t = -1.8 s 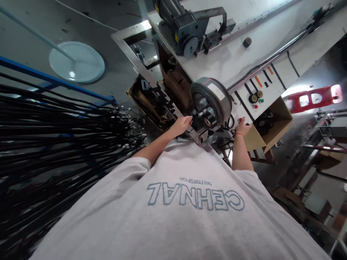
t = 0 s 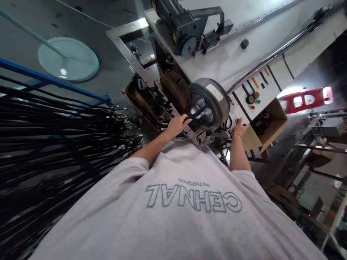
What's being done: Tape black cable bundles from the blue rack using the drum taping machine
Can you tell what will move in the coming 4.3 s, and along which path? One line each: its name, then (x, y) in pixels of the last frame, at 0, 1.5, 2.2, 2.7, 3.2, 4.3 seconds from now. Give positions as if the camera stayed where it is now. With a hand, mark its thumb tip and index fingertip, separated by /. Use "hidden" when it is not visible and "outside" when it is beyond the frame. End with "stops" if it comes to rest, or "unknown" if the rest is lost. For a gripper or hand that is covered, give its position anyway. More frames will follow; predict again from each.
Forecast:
black cable bundle: (195, 116) (189, 120) (187, 121) (189, 115) (194, 116) (185, 108)
black scissors: (228, 123) (228, 123) (228, 123) (228, 123) (225, 115) (191, 125)
left hand: (191, 119)/(188, 120) (194, 113)/(193, 121) (191, 114)/(191, 120) (192, 112)/(193, 117) (203, 115)/(196, 117) (190, 101)/(188, 99)
right hand: (241, 119)/(245, 123) (206, 63)/(204, 76) unknown

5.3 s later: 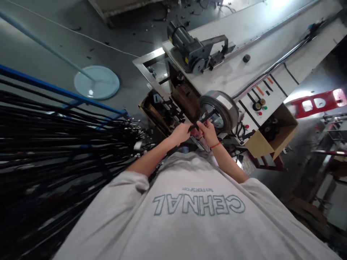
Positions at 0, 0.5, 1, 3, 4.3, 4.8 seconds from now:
black cable bundle: (195, 126) (186, 143) (194, 136) hidden hidden hidden
black cable bundle: hidden hidden hidden outside hidden (208, 160)
left hand: (189, 135)/(193, 135) (161, 158)/(164, 153) (206, 136)/(195, 143) unknown
right hand: (195, 122)/(199, 125) (185, 147)/(183, 147) (186, 156)/(185, 151) (161, 182)/(167, 179) unknown

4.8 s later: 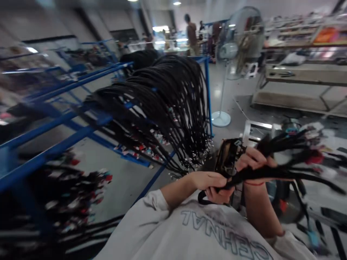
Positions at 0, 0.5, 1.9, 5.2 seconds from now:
black cable bundle: (239, 178) (267, 206) (253, 176) (255, 185)
left hand: (229, 183)/(222, 194) (260, 207)/(241, 207) (249, 174)/(249, 177) (253, 188)/(255, 185)
right hand: (277, 162)/(242, 153) (300, 237)/(285, 187) (264, 185)/(261, 185) outside

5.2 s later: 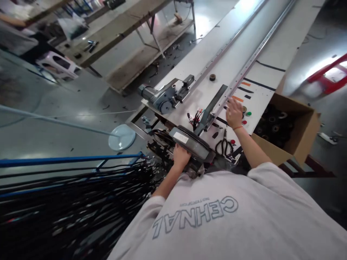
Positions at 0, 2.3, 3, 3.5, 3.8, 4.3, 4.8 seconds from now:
black cable bundle: (187, 144) (184, 152) (185, 156) (177, 162) (180, 159) (183, 158) (178, 166)
left hand: (188, 148)/(187, 144) (183, 155)/(182, 162) (182, 158)/(181, 161) (172, 165)/(174, 170) (177, 159)/(179, 165) (184, 163)/(184, 165) (175, 179)/(174, 184)
right hand: (228, 107)/(225, 102) (237, 137)/(235, 134) (241, 136)/(254, 136) (239, 136)/(254, 135) (239, 136)/(254, 136) (243, 135)/(254, 135) unknown

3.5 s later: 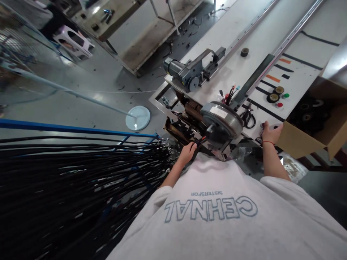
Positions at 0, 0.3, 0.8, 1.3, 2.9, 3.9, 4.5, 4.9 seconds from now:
black cable bundle: (200, 143) (203, 140) (205, 140) (199, 147) (197, 147) (201, 137) (203, 137) (207, 136)
left hand: (195, 145)/(196, 150) (201, 139)/(202, 146) (205, 145)/(205, 147) (196, 159)/(195, 163) (196, 157)/(192, 161) (197, 146)/(196, 148) (201, 135)/(204, 138) (206, 124)/(211, 131)

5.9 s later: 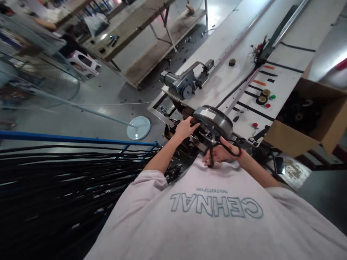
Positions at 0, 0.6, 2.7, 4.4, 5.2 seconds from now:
black cable bundle: (197, 130) (200, 135) (199, 143) (200, 141) (195, 147)
black scissors: (220, 149) (242, 138) (238, 133) stops
left hand: (200, 124)/(196, 122) (199, 127)/(204, 136) (197, 151)/(198, 157) (197, 146)/(197, 150) (193, 153)/(191, 158)
right hand: (219, 134)/(211, 157) (235, 135)/(239, 145) (264, 98)/(267, 100) (257, 123)/(270, 126) (256, 124)/(268, 128)

